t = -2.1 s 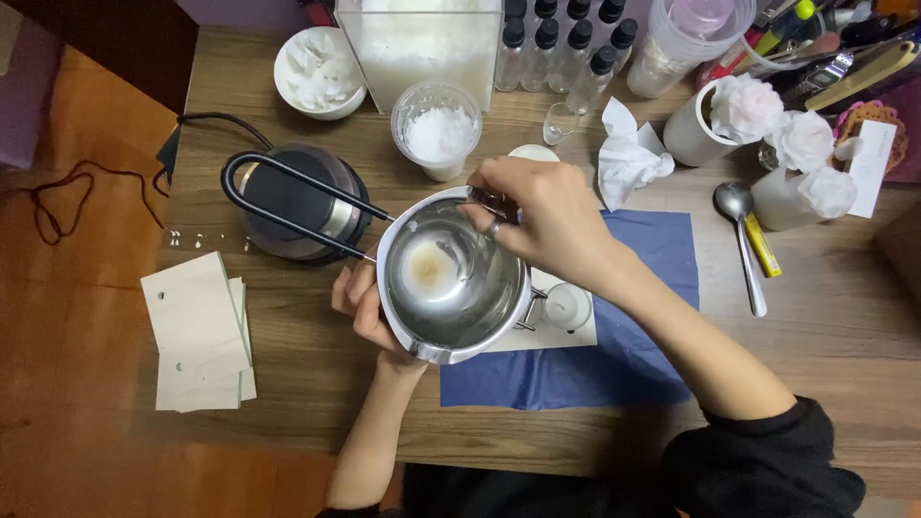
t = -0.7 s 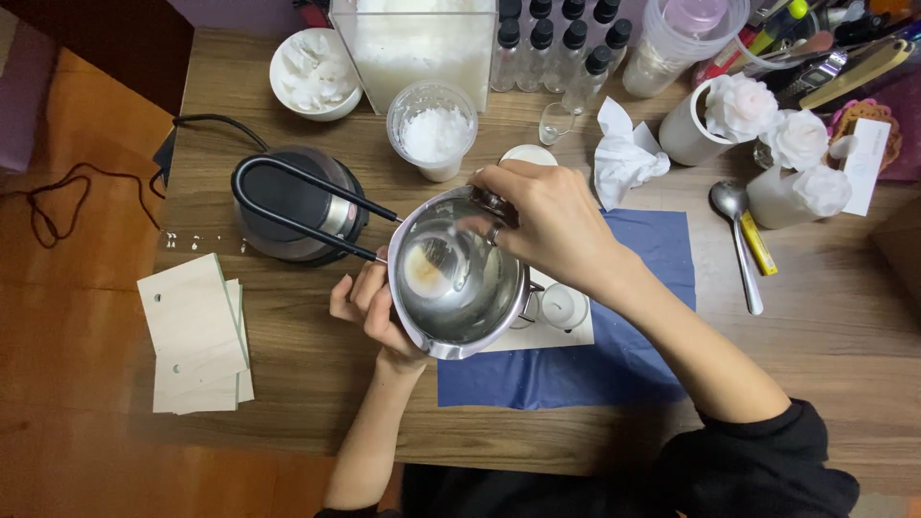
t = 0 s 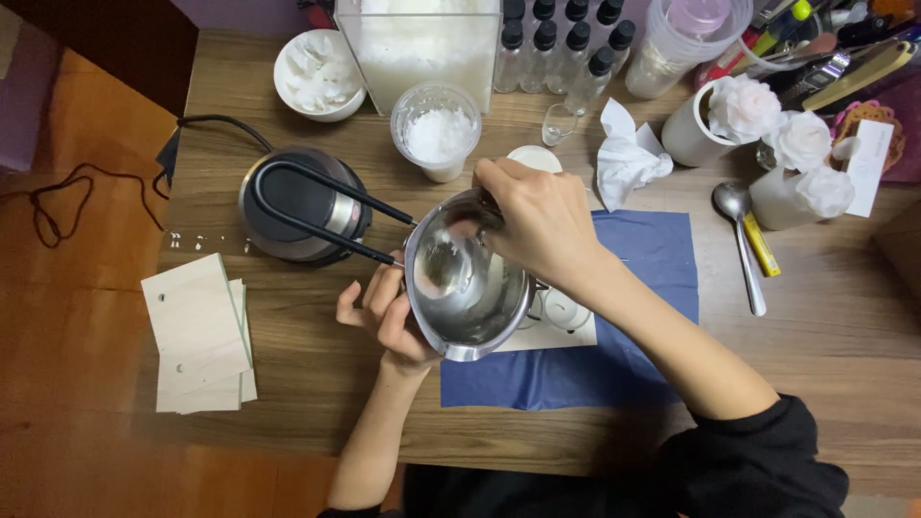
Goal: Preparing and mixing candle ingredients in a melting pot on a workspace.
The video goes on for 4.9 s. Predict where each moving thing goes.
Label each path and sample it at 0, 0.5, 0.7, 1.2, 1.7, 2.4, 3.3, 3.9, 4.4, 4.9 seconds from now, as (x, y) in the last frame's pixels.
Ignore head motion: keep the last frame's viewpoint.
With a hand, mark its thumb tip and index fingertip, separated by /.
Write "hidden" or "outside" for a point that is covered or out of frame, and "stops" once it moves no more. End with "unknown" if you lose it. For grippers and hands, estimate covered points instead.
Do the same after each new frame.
steel melting pot with black handle: (468, 275) (443, 279) (447, 283) (451, 289) (464, 288) (454, 284) (457, 287) (452, 289) (459, 295) (471, 291)
left hand: (453, 310)/(413, 297) (416, 291)/(377, 305) (421, 295)/(381, 311) (426, 299)/(379, 316) (431, 296)/(391, 317) (420, 301)/(388, 320) (423, 300)/(392, 323) (415, 303)/(388, 325) (421, 305)/(388, 322) (425, 304)/(403, 326)
right hand: (478, 232)/(486, 194) (478, 275)/(465, 261) (473, 283)/(468, 275) (502, 216)/(484, 215) (456, 224)/(460, 211) (475, 288)/(478, 282) (438, 288)/(481, 278) (466, 264)/(449, 263) (429, 216)/(469, 201) (431, 210)/(466, 193)

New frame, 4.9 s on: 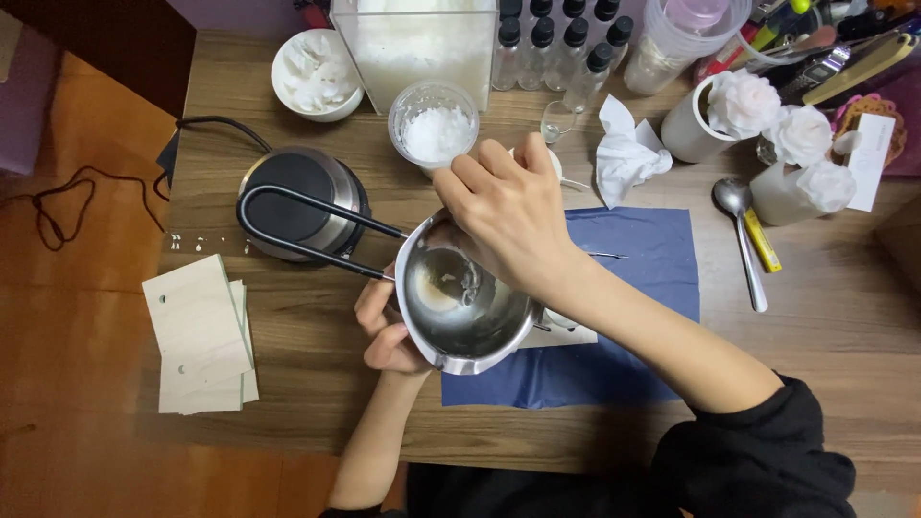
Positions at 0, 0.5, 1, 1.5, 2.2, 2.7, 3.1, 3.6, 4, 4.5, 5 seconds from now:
steel melting pot with black handle: (469, 291) (446, 283) (452, 289) (456, 292) (464, 300) (457, 295) (462, 294) (463, 294) (457, 291) (290, 246) (235, 204)
left hand: (423, 304)/(401, 326) (407, 300)/(382, 329) (415, 301)/(386, 332) (424, 318)/(396, 345) (422, 318)/(388, 345) (421, 297)/(391, 341) (432, 315)/(394, 340) (421, 338)/(401, 346) (417, 329)/(395, 343) (347, 282)/(255, 287) (303, 225)/(204, 248)
right hand: (428, 210)/(463, 193) (479, 268)/(473, 284) (447, 316)/(491, 283) (445, 258)/(470, 252) (426, 255)/(465, 185) (488, 274)/(478, 275) (502, 266)/(487, 262) (479, 289)/(498, 305) (470, 278)/(485, 294) (293, 232)/(309, 230) (266, 196)/(251, 190)

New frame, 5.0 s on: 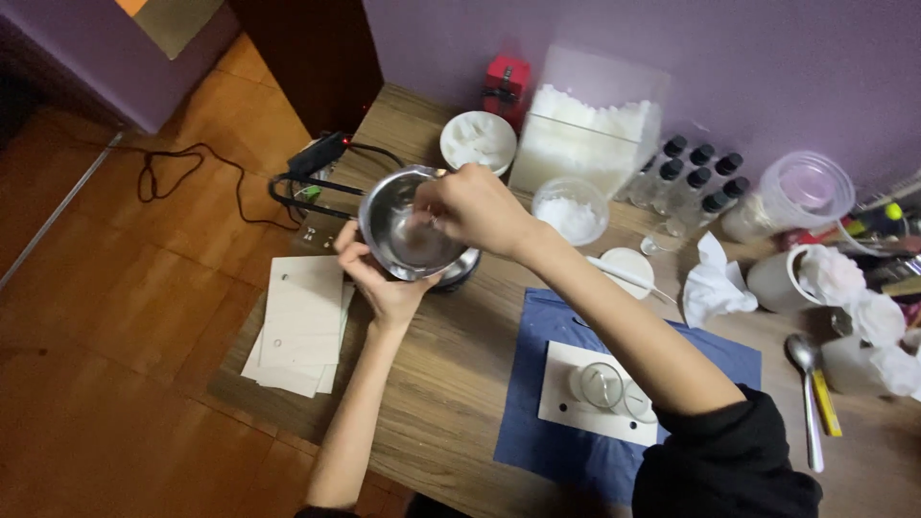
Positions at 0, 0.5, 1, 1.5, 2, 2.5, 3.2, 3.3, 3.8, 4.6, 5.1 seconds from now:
steel melting pot with black handle: (413, 223) (436, 228) stops
left hand: (447, 255)/(368, 248) (411, 288)/(331, 226) (411, 125)/(414, 104) (424, 163)/(449, 172) (388, 142)/(399, 131) (346, 154)/(378, 137) (364, 139)/(374, 140) (344, 135)/(357, 136) (422, 161)/(430, 157) (411, 208)/(423, 197) (402, 171)/(388, 214)
right hand: (429, 224)/(421, 216) (431, 205)/(417, 203) (417, 213)/(387, 216) (436, 184)/(437, 171) (391, 194)/(381, 187) (381, 177)/(389, 150) (404, 177)/(397, 156) (389, 186)/(386, 158) (425, 222)/(407, 214) (419, 203)/(438, 213) (427, 168)/(444, 184)

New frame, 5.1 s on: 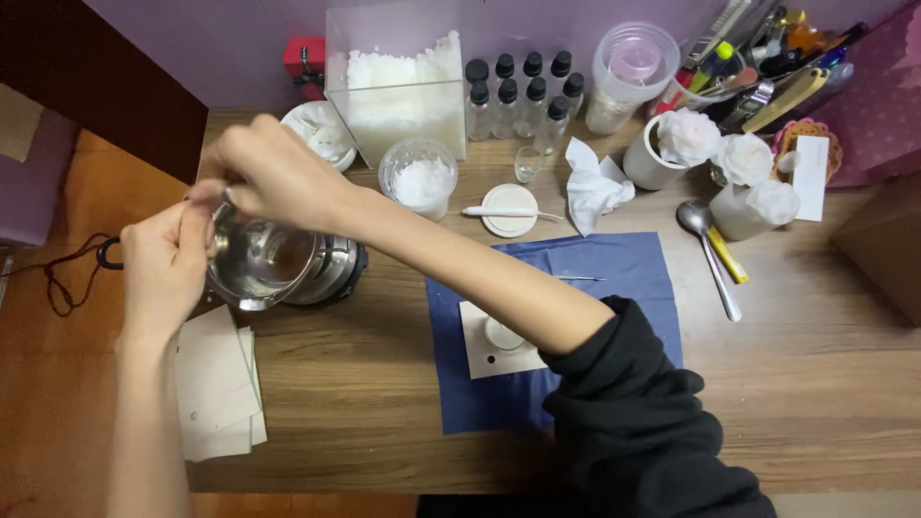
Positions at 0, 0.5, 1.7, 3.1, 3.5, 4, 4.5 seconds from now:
steel melting pot with black handle: (265, 252) (265, 252) (265, 252) (260, 247) (272, 251) (385, 343) (388, 331)
thin metal stirring tool: (574, 278) (574, 278) (574, 278) (514, 259) (537, 250) (485, 175) (442, 147)
left hand: (203, 204)/(208, 254) (234, 231)/(242, 224) (223, 224)/(237, 204) (291, 326)/(214, 198) (301, 310)/(194, 208) (410, 404)/(330, 319) (427, 377)/(340, 313)
right hand: (197, 197)/(230, 205) (231, 220)/(219, 197) (294, 210)/(290, 204) (559, 253)/(546, 238) (577, 251)/(562, 240) (489, 191)/(508, 193) (445, 164)/(478, 179)

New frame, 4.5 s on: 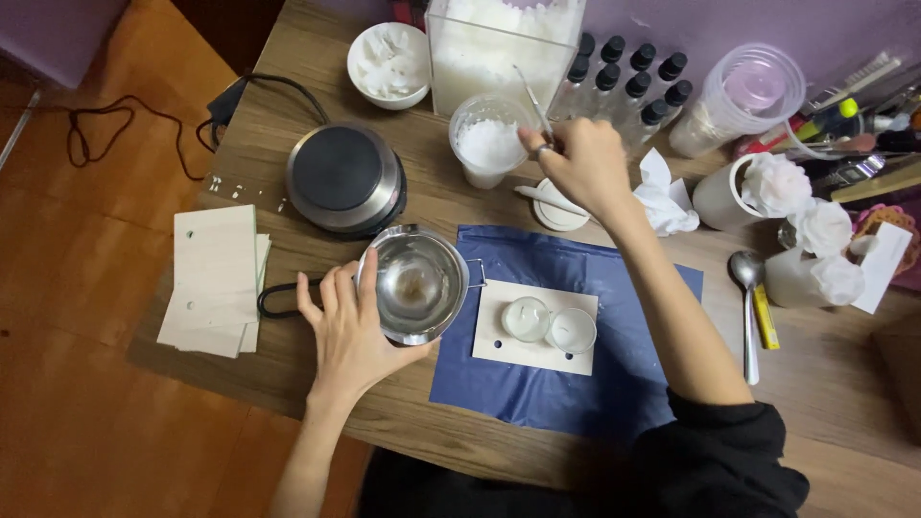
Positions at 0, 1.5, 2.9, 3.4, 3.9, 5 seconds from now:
clear plastic cup of wax flakes: (491, 141) (330, 289) (354, 272) (367, 273) (360, 268) (351, 262)
thin metal stirring tool: (540, 112) (422, 235) (421, 261) (417, 246) (429, 264) (423, 270)
left hand: (434, 341)/(373, 250) (367, 291)/(303, 251) (362, 278)/(355, 242) (349, 276)/(365, 243) (335, 271)/(356, 237) (331, 258)/(347, 230)
right hand: (523, 134)/(549, 161) (438, 270)/(461, 279) (484, 275)/(452, 252) (478, 261)/(447, 243) (492, 278)/(459, 260) (469, 288)/(449, 270)

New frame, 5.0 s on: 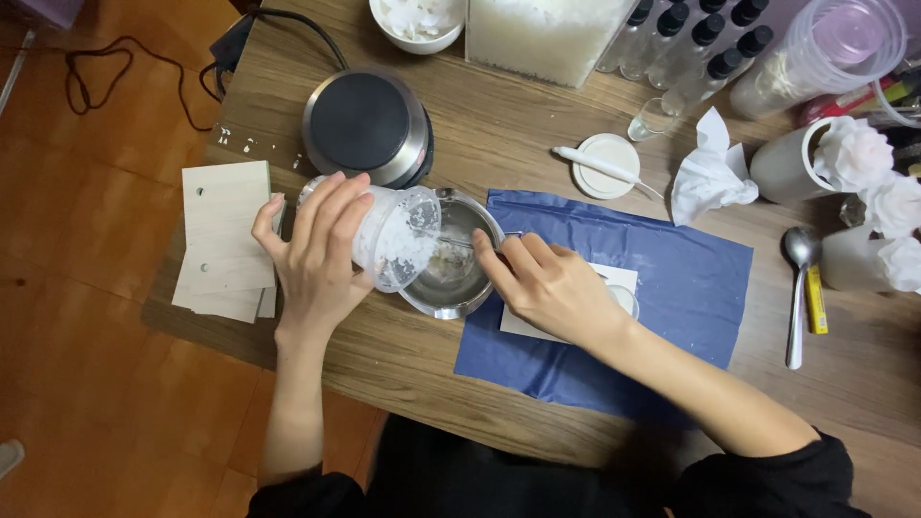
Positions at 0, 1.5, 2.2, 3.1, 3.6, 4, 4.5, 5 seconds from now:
clear plastic cup of wax flakes: (386, 236) (404, 239) (399, 242) (414, 245) (423, 241) (397, 242) (402, 246) (397, 236)
thin metal stirring tool: (463, 245) (466, 240) (458, 261) (440, 259) (441, 244) (443, 243) (453, 216) (463, 233)
left hand: (355, 225)/(376, 196) (378, 233)/(393, 204) (372, 238)/(384, 205) (392, 233)/(405, 207) (401, 225)/(414, 203) (372, 231)/(387, 206) (368, 238)/(400, 211) (377, 227)/(392, 202)
right hand: (505, 262)/(483, 242) (517, 253)/(491, 241) (508, 270)/(487, 258) (487, 266)/(465, 261) (484, 249)/(463, 245) (492, 253)/(469, 241) (500, 227)/(471, 215) (514, 250)/(481, 230)

